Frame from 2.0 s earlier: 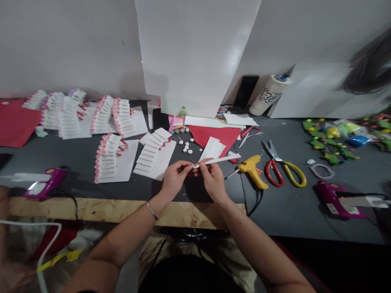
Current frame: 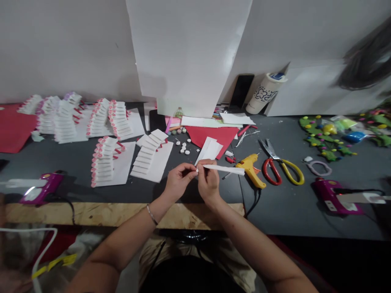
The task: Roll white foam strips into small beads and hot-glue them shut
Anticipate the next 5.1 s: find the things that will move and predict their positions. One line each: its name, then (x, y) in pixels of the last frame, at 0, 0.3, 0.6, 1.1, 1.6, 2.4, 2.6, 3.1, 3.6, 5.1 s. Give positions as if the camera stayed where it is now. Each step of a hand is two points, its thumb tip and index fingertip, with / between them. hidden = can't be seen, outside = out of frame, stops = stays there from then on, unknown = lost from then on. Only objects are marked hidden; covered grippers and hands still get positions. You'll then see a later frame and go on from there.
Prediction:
white foam strip: (220, 168) (219, 169) (217, 173) (217, 165) (213, 162) (212, 166) (212, 165) (211, 166) (211, 168) (204, 178)
left hand: (199, 172)/(195, 172) (197, 170)/(194, 172) (197, 172)/(192, 171) (196, 172)/(193, 170) (192, 168)/(190, 168) (193, 170)/(190, 168) (191, 169)/(189, 168) (191, 167)/(190, 166) (194, 171)/(193, 166) (189, 177)/(183, 176)
right hand: (201, 165)/(199, 167) (199, 165)/(198, 167) (198, 167)/(198, 168) (198, 164)/(196, 167) (194, 166)/(194, 167) (191, 167)/(191, 168) (191, 168)/(190, 168) (193, 167)/(193, 167) (193, 168)/(194, 167) (231, 162)/(214, 160)

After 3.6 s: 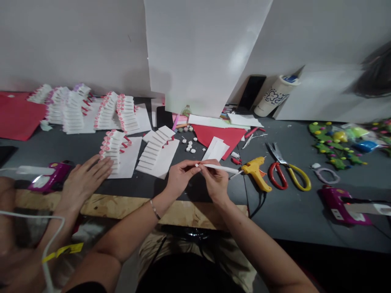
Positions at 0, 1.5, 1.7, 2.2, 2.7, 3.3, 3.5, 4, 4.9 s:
white foam strip: (218, 168) (211, 176) (212, 188) (193, 194) (196, 194) (199, 196) (197, 198) (198, 202) (191, 205)
left hand: (201, 169)/(199, 164) (196, 175)/(190, 173) (195, 186)/(193, 185) (192, 195)/(191, 195) (194, 195)/(195, 199) (197, 197)/(199, 190) (196, 198)/(195, 196) (190, 203)/(189, 204) (191, 206)/(193, 205)
right hand: (200, 166)/(201, 165) (241, 162)/(223, 160) (215, 162)/(203, 177) (194, 193)/(196, 200) (196, 196)/(197, 202) (196, 196)/(193, 202) (194, 197)/(192, 203) (190, 201)/(190, 208) (195, 203)/(196, 211)

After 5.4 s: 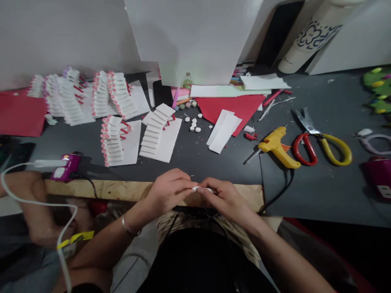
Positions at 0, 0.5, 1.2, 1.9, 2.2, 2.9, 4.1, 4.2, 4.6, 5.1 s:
white foam strip: (199, 189) (205, 184) (197, 185) (205, 179) (204, 180) (203, 184) (197, 181) (199, 180) (206, 181) (203, 182)
white foam staircase model with pink trim: (120, 142) (120, 142) (120, 142) (120, 142) (104, 135) stops
left hand: (194, 189)/(196, 188) (201, 188)/(204, 182) (194, 187)/(194, 185) (154, 169)/(154, 160) (131, 161)/(124, 152) (205, 186)/(206, 181) (199, 182)/(198, 181) (197, 179)/(199, 179) (195, 183)/(196, 182) (204, 185)/(206, 179)
right hand: (197, 190)/(196, 196) (200, 185)/(197, 191) (194, 184)/(197, 191) (200, 179)/(200, 183) (199, 180)/(200, 184) (203, 184)/(207, 189) (200, 180)/(204, 187) (200, 180)/(203, 186) (197, 180)/(199, 185) (204, 182)/(209, 187)

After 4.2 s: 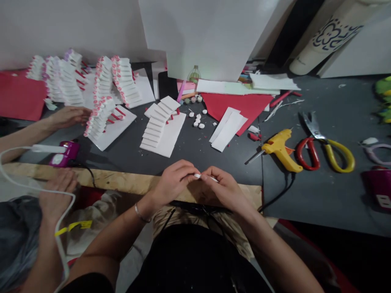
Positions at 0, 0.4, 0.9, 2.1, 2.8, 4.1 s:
white foam strip: (199, 176) (206, 178) (204, 178) (204, 172) (208, 171) (209, 173)
white foam staircase model with pink trim: (104, 79) (104, 79) (104, 79) (104, 79) (104, 79) (86, 106)
left hand: (198, 175)/(199, 175) (195, 179)/(196, 178) (205, 181)/(207, 176) (197, 170)/(196, 162) (127, 105)/(119, 101) (87, 126)/(77, 125)

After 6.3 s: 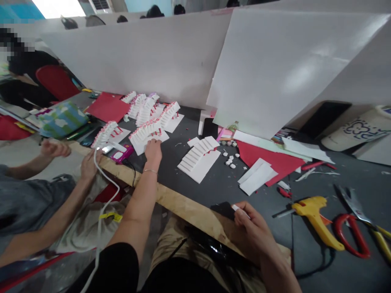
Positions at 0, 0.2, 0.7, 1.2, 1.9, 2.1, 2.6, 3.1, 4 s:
white foam strip: (236, 208) (237, 209) (243, 200) (243, 198) (241, 197) (243, 198) (243, 197) (241, 200) (244, 197)
white foam staircase model with pink trim: (148, 135) (148, 135) (179, 129) stops
left hand: (159, 146)/(164, 146) (159, 144)/(163, 141) (245, 209)/(247, 195) (244, 196)/(242, 197) (239, 195)/(239, 196) (242, 200)/(244, 199) (245, 199)/(241, 201) (248, 207)/(240, 202) (248, 204)/(243, 198)
right hand: (236, 208)/(233, 212) (236, 208)/(233, 213) (245, 200)/(241, 206) (253, 195)/(240, 205) (242, 198)/(239, 205) (244, 198)/(241, 204) (246, 200)/(243, 209) (244, 200)/(240, 207) (249, 198)/(246, 208)

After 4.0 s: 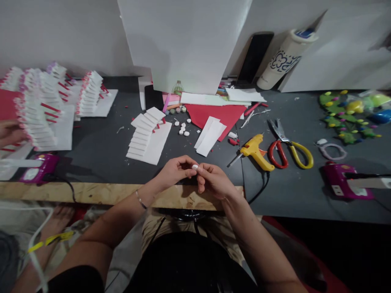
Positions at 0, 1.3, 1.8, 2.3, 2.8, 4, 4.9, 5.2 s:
white foam strip: (195, 167) (198, 167) (196, 167) (197, 166) (196, 163) (200, 149) (202, 150) (197, 147)
left hand: (199, 173)/(196, 168) (202, 170)/(200, 168) (197, 168)/(197, 168) (194, 167)/(198, 166) (199, 164)/(197, 163) (202, 152)/(201, 150) (200, 153)/(202, 148) (199, 146)/(197, 147)
right hand: (197, 167)/(200, 177) (199, 167)/(201, 174) (198, 168)/(200, 173) (200, 164)/(199, 169) (204, 166)/(206, 172) (204, 150)/(204, 158) (202, 150)/(202, 155) (200, 151)/(196, 156)

